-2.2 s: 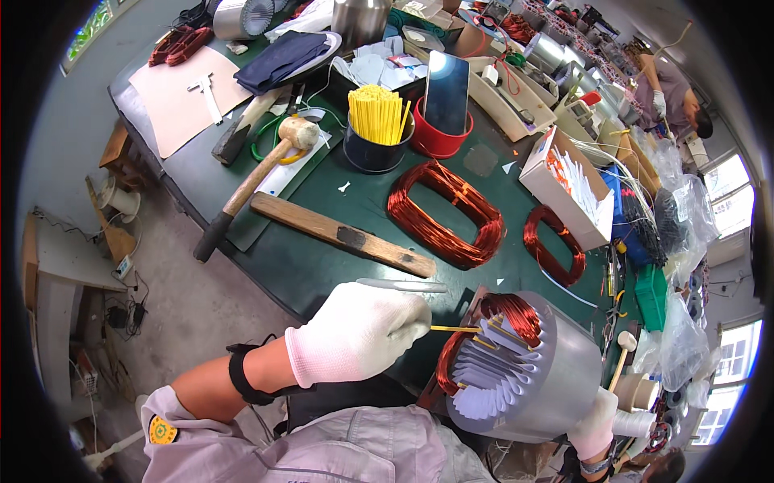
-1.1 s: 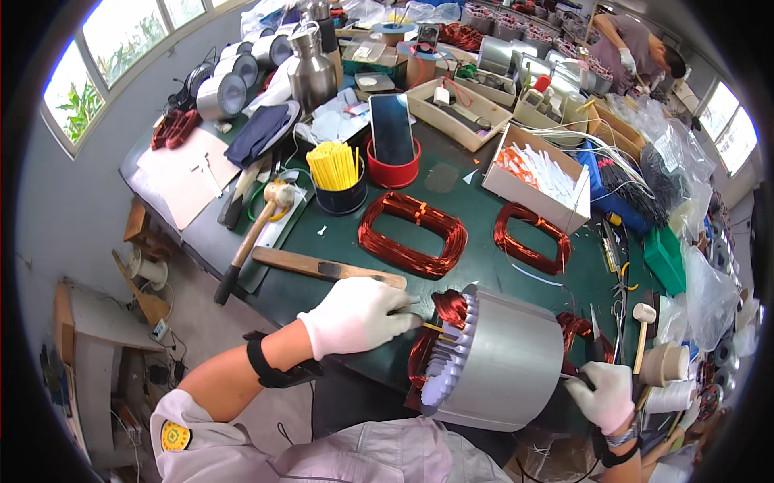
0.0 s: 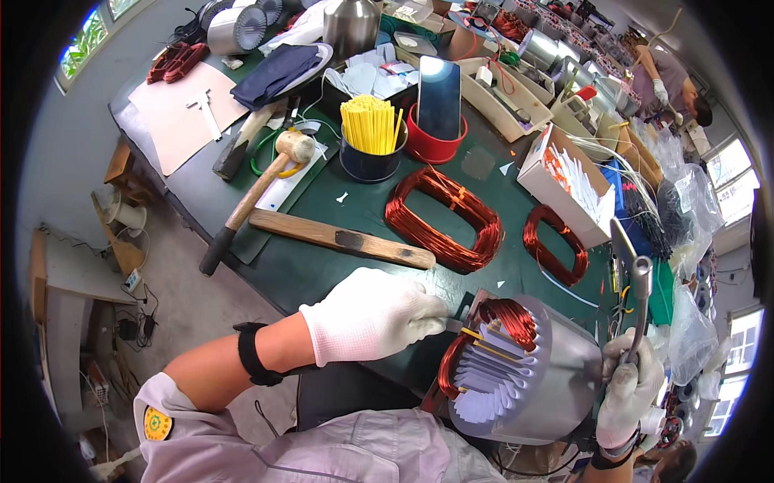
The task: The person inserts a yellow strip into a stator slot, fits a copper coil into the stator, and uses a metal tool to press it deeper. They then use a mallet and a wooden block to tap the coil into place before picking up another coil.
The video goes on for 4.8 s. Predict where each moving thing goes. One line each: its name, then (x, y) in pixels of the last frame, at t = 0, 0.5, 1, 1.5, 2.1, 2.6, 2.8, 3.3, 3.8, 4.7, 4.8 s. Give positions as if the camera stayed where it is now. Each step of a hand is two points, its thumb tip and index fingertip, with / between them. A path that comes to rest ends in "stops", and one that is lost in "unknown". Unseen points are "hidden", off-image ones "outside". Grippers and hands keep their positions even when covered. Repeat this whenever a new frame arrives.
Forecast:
gray motor stator: (530, 368) (529, 369) (524, 369) (522, 368) (409, 328) (388, 312) (379, 313) (514, 360) (509, 360) (519, 362) (519, 362)
long metal pressing tool: (639, 290) (565, 308) (554, 292) (546, 300) (582, 378) (541, 397) (540, 388) (547, 390) (550, 383) (547, 382) (550, 377)
left hand: (436, 329)/(441, 313) (448, 323)/(435, 320) (450, 330)/(434, 322) (452, 332)/(445, 326) (423, 329)/(446, 310) (438, 299)/(450, 266) (412, 264)/(414, 236) (600, 412)/(597, 387) (599, 433)/(612, 357) (590, 389)/(598, 329) (589, 388)/(596, 328)
right hand: (628, 361)/(612, 355) (588, 367)/(608, 356) (586, 355)/(606, 351) (585, 361)/(604, 355) (587, 408)/(588, 410) (553, 418)/(561, 424) (550, 411)/(558, 416) (556, 408)/(568, 412) (558, 394)/(563, 395) stops

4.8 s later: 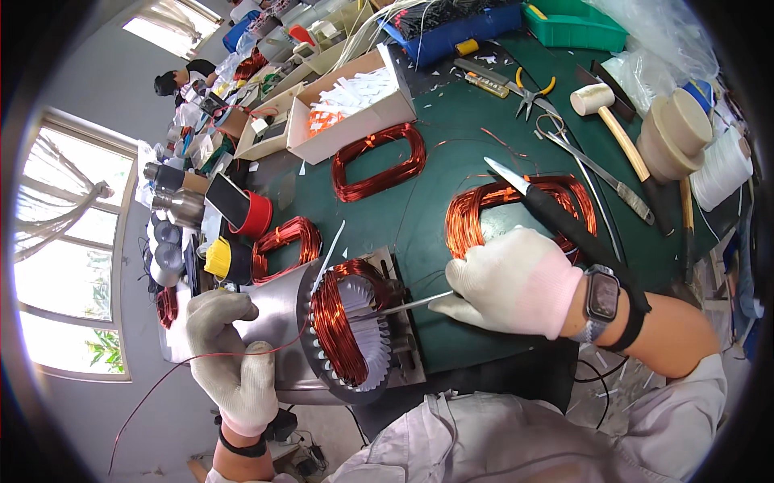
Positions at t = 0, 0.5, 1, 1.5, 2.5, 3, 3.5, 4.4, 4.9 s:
gray motor stator: (317, 332) (314, 332) (317, 331) (310, 334) (344, 324) (382, 310) (365, 317) (362, 319) (357, 321)
thin yellow strip: hidden hidden hidden hidden hidden hidden hidden (217, 261) (188, 286)
long metal pressing tool: (417, 303) (430, 303) (450, 326) (421, 313) hidden hidden hidden hidden hidden
left hand: (267, 348)/(233, 301) (263, 349)/(231, 305) (255, 365)/(224, 314) (242, 370)/(207, 324) (253, 341)/(242, 329) (335, 342)/(329, 325) (344, 349)/(336, 325) (218, 265)/(218, 270) (178, 288)/(180, 286)
right hand: (446, 313)/(482, 293) (472, 303)/(513, 281) (507, 323)/(547, 306) (471, 320)/(514, 298) (380, 239)/(362, 211) (489, 294)/(490, 269) (492, 313)/(473, 264) (454, 310)/(457, 296) (461, 312)/(457, 292)

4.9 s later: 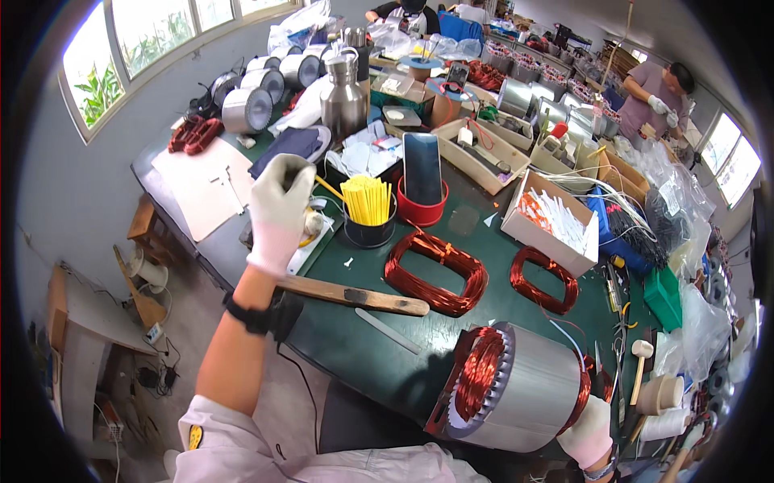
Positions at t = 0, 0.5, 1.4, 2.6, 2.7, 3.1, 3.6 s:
gray motor stator: (515, 386) (528, 389) hidden (535, 396) stops
thin yellow strip: (330, 188) (446, 361) (452, 367) hidden hidden hidden (437, 354)
long metal pressing tool: hidden hidden hidden (552, 400) (551, 400) (551, 398) (626, 376)
left hand: (309, 170)/(309, 171) (400, 357)/(402, 351) (414, 357)/(416, 353) (408, 344)/(398, 340) (410, 342)/(401, 337) (408, 316)/(408, 323) (385, 339)/(386, 332)
right hand: (549, 413)/(555, 401) (556, 429)/(579, 385) unknown

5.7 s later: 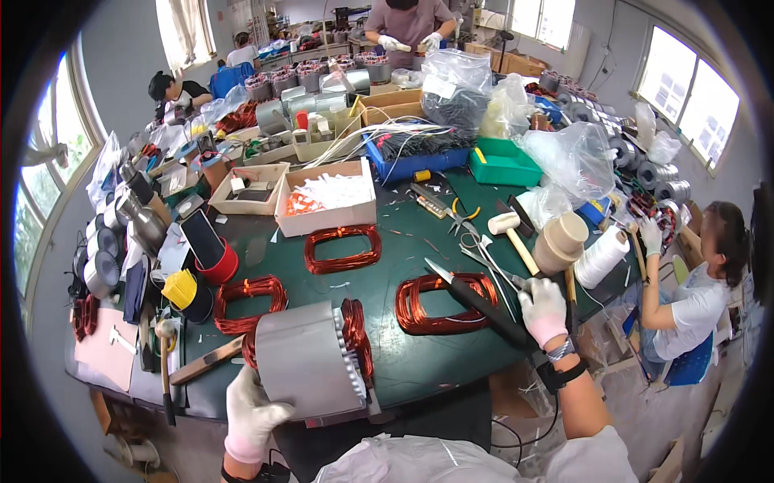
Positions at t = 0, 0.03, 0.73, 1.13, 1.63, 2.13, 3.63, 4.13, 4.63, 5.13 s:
gray motor stator: (308, 360) (309, 361) (335, 332) (319, 331) stops
metal stator cradle: (351, 413) (351, 414) (357, 387) (347, 385) stops
white-headed mallet: (518, 242) (518, 242) (526, 238) (516, 306) (552, 432) (438, 385) (429, 341) (450, 297) (488, 300) (515, 252)
long wooden block: (208, 360) (208, 360) (208, 360) (209, 357) (252, 381) (256, 391) (415, 346) (439, 369) (438, 381) (261, 421)
left hand: (299, 406)/(277, 358) (291, 406)/(273, 361) (344, 406)/(319, 397) (208, 371)/(200, 359) (266, 399)/(249, 391) (267, 413)/(251, 408) (458, 365)/(454, 361) (474, 388)/(470, 384) (470, 403)/(467, 400) (219, 412)/(241, 413)
right hand: (525, 295)/(534, 286) (526, 292)/(536, 282) (537, 267)/(544, 264) (480, 330)/(478, 334) (409, 415)/(412, 380) (390, 426)/(395, 406) (483, 364)/(489, 352) (502, 347)/(510, 331) (496, 360)/(504, 344) (533, 297)/(540, 281)

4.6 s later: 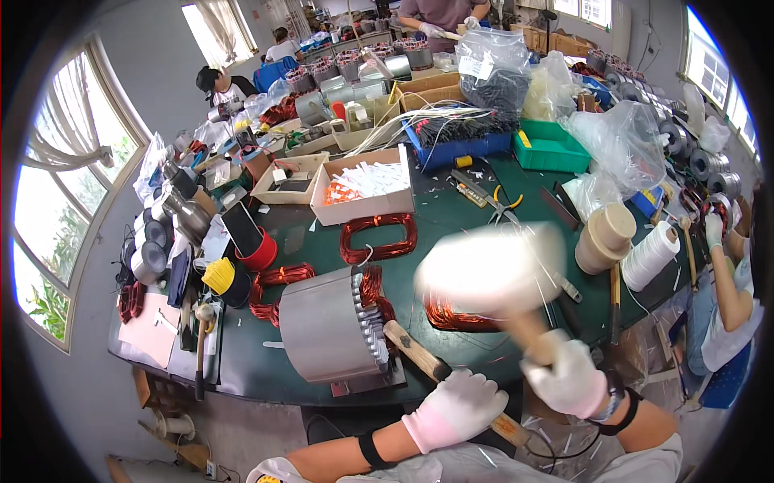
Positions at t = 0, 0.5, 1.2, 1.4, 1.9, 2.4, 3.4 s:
gray motor stator: (333, 325) (333, 325) (360, 327) (353, 326) (333, 348) stops
metal stator cradle: (369, 382) (369, 382) (387, 388) (384, 388) (355, 391) stops
white-headed mallet: (514, 302) (552, 249) (552, 236) (557, 243) stops
long wooden block: (455, 383) (273, 404) (250, 332) (250, 332) (250, 332) (250, 332) hidden
black-handled knife: (503, 290) (503, 290) (522, 254) (572, 296) stops
copper wire coil: (469, 312) (469, 312) (469, 312) (469, 312) (468, 299) (440, 266) (464, 249)
left hand: (487, 409)/(483, 406) (235, 392)/(257, 394) (388, 400)/(380, 375) (384, 393)/(375, 364) (349, 428)/(343, 406) (404, 283)/(392, 186) (429, 198)/(430, 194)
right hand: (515, 368)/(527, 351) (568, 300)/(576, 282) (538, 271)/(542, 250) (491, 275)/(501, 264) (483, 277)/(487, 272) (481, 281)/(483, 266) (476, 299)/(452, 281)

